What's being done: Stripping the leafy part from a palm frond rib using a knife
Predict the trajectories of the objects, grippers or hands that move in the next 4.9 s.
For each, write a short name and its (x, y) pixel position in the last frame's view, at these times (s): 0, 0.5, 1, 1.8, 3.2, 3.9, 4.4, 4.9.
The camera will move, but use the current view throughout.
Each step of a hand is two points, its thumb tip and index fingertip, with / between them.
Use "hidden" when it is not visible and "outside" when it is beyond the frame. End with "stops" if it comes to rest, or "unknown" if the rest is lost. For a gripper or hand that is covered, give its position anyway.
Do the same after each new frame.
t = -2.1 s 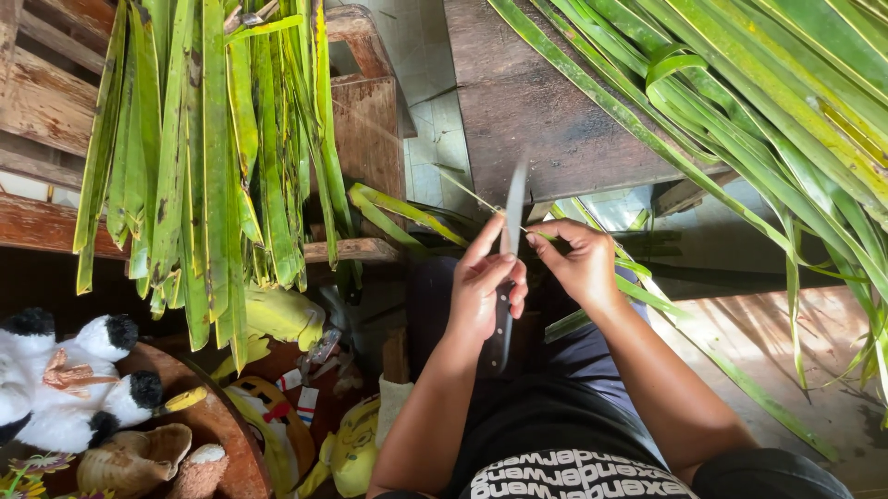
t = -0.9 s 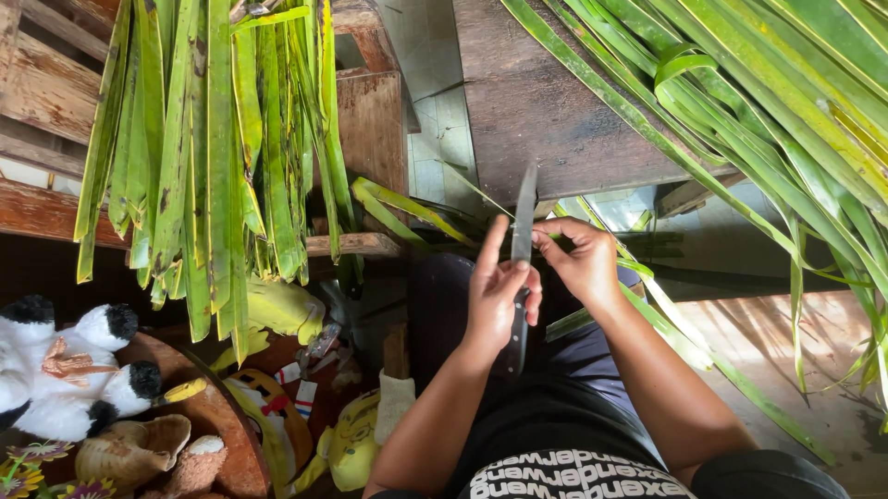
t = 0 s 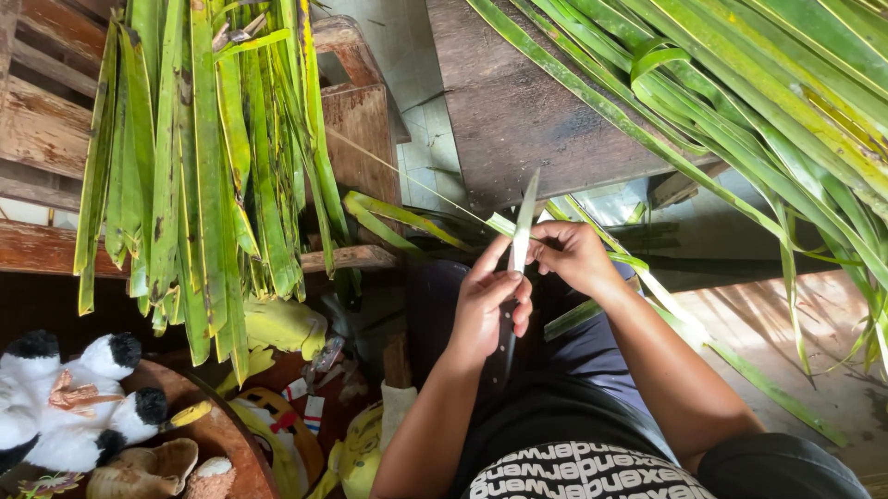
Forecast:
black-handled knife: (515, 274) (516, 282) (513, 285) (508, 282) (501, 260) (484, 250) (508, 260) (499, 254)
thin palm rib with green leaf: (534, 243) (541, 236) (539, 238) (535, 237) (528, 236) (526, 231) (530, 223) (523, 222)
left hand: (517, 277)/(507, 230) (520, 280)/(511, 229) (517, 277)/(512, 231) (510, 270)/(513, 231) (506, 257)/(494, 215) (488, 236)/(472, 199) (514, 257)/(500, 209) (502, 250)/(491, 206)
right hand: (530, 248)/(522, 246) (538, 242)/(532, 240) (531, 238)/(533, 242) (532, 239)/(532, 241) (531, 244)/(528, 239) (531, 238)/(526, 234) (523, 230)/(516, 222) (520, 231)/(517, 223)

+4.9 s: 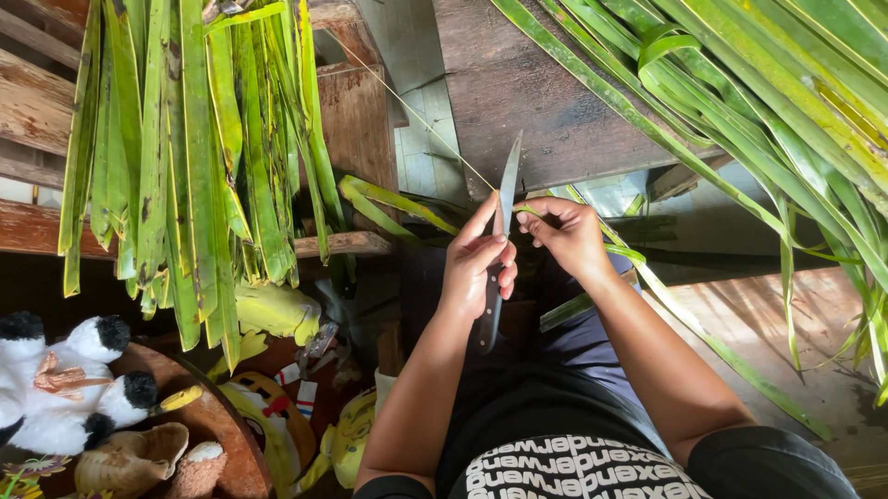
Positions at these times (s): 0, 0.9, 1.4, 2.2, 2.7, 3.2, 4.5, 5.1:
black-handled knife: (499, 243) (505, 248) (479, 232) (502, 249) (511, 258) (514, 265) (507, 260) (505, 256)
thin palm rib with green leaf: (524, 211) (526, 219) (518, 221) (524, 217) (535, 216) (540, 219) (532, 221) (528, 218)
left hand: (503, 239)/(493, 194) (509, 249)/(497, 201) (480, 231)/(461, 188) (504, 246)/(488, 201) (515, 257)/(506, 207) (516, 262)/(510, 213) (512, 253)/(507, 208) (509, 251)/(502, 208)
right hand: (522, 219)/(518, 211) (519, 223)/(515, 217) (522, 228)/(517, 221) (521, 227)/(520, 227) (528, 223)/(526, 223) (534, 224)/(532, 221) (531, 226)/(531, 226) (524, 222)/(526, 221)

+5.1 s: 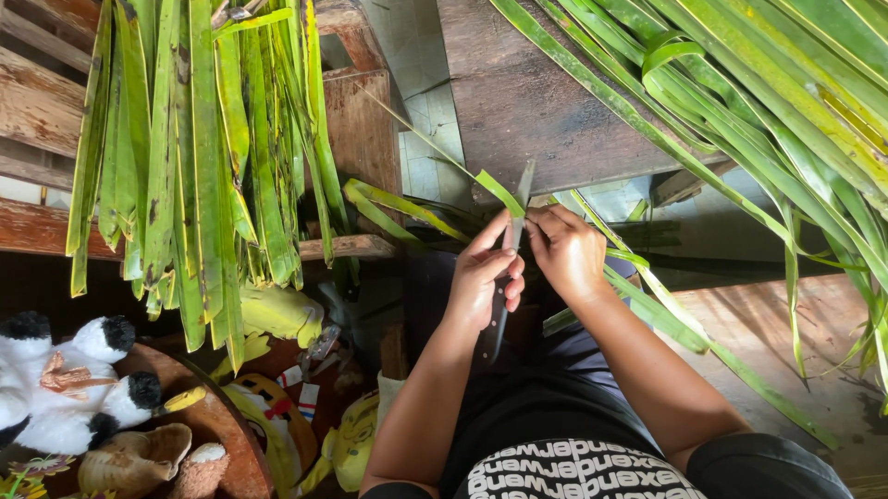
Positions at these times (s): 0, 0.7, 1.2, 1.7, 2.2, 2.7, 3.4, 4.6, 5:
black-handled knife: (508, 259) (496, 250) (497, 250) (494, 246) (484, 237) (516, 255) (493, 244) (500, 244) (508, 245)
left hand: (512, 254)/(505, 211) (500, 243)/(489, 203) (503, 243)/(492, 203) (499, 237)/(485, 198) (482, 223)/(466, 187) (522, 249)/(507, 202) (496, 238)/(481, 194) (501, 241)/(490, 200) (509, 246)/(499, 203)

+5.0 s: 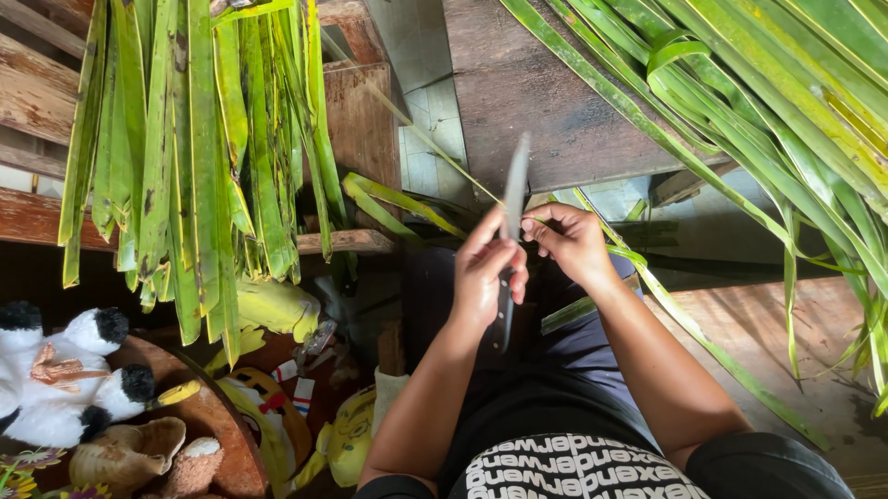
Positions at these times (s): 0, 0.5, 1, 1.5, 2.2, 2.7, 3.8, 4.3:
black-handled knife: (509, 243) (477, 233) (498, 239) (477, 230) (514, 264) (513, 264) (509, 254) (512, 252)
left hand: (511, 243)/(500, 201) (479, 233)/(463, 191) (499, 242)/(489, 202) (478, 234)/(464, 192) (518, 263)/(511, 214) (515, 260)/(512, 215) (516, 250)/(509, 205) (519, 249)/(513, 205)
right hand: (525, 224)/(522, 222) (527, 228)/(523, 228) (525, 234)/(523, 238) (524, 238)/(521, 243) (536, 230)/(532, 227) stops

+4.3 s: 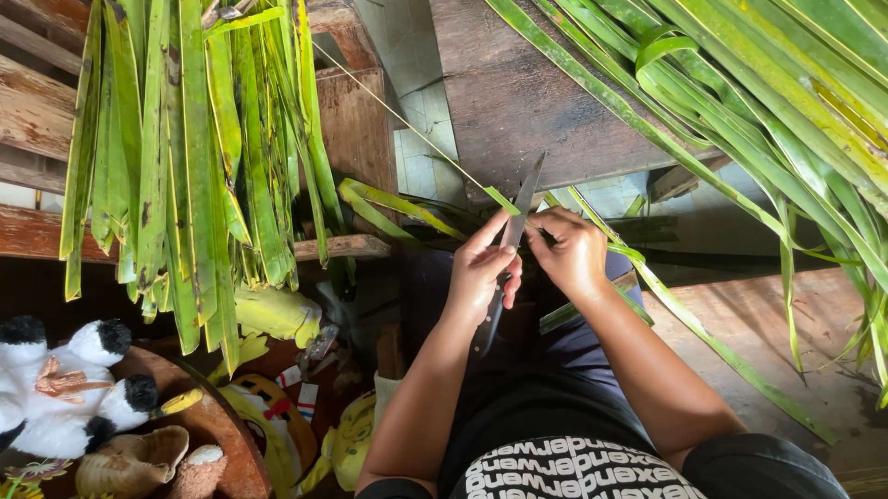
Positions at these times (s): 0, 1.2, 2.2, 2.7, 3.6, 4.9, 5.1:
left hand: (513, 250)/(506, 207) (512, 246)/(502, 204) (513, 252)/(503, 206) (512, 252)/(494, 202) (506, 251)/(489, 204) (495, 244)/(466, 201) (522, 259)/(506, 208)

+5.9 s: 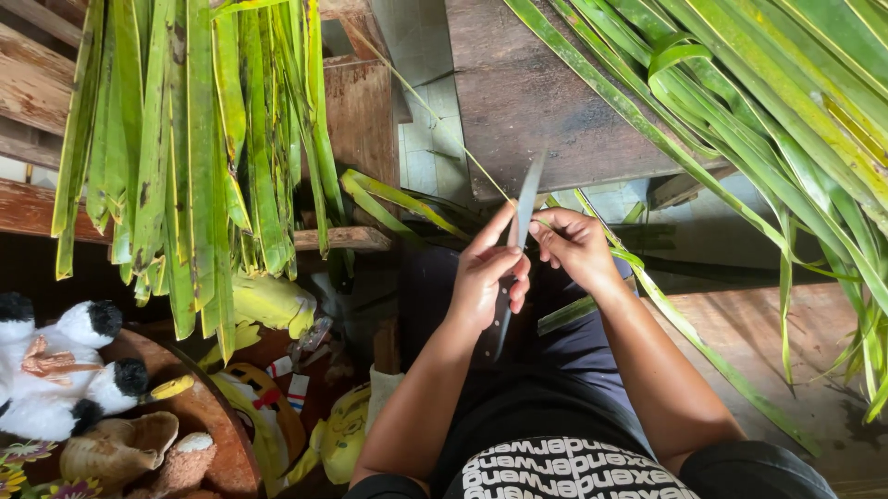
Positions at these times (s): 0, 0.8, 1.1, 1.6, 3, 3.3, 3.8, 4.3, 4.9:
black-handled knife: (513, 254) (497, 240) (500, 243) (518, 272) (512, 258) (510, 262) (508, 250) (509, 256) (501, 245)
left hand: (516, 251)/(508, 203) (497, 241)/(483, 198) (501, 246)/(489, 204) (523, 268)/(514, 215) (519, 253)/(512, 212) (515, 254)/(515, 211) (513, 250)/(502, 211) (514, 249)/(507, 206) (505, 240)/(493, 204)
right hand: (535, 229)/(528, 226) (530, 239)/(525, 246) (530, 237)/(525, 241) (539, 232)/(541, 238) (532, 227)/(534, 233) (532, 227)/(534, 231) (525, 230)/(527, 233) stops

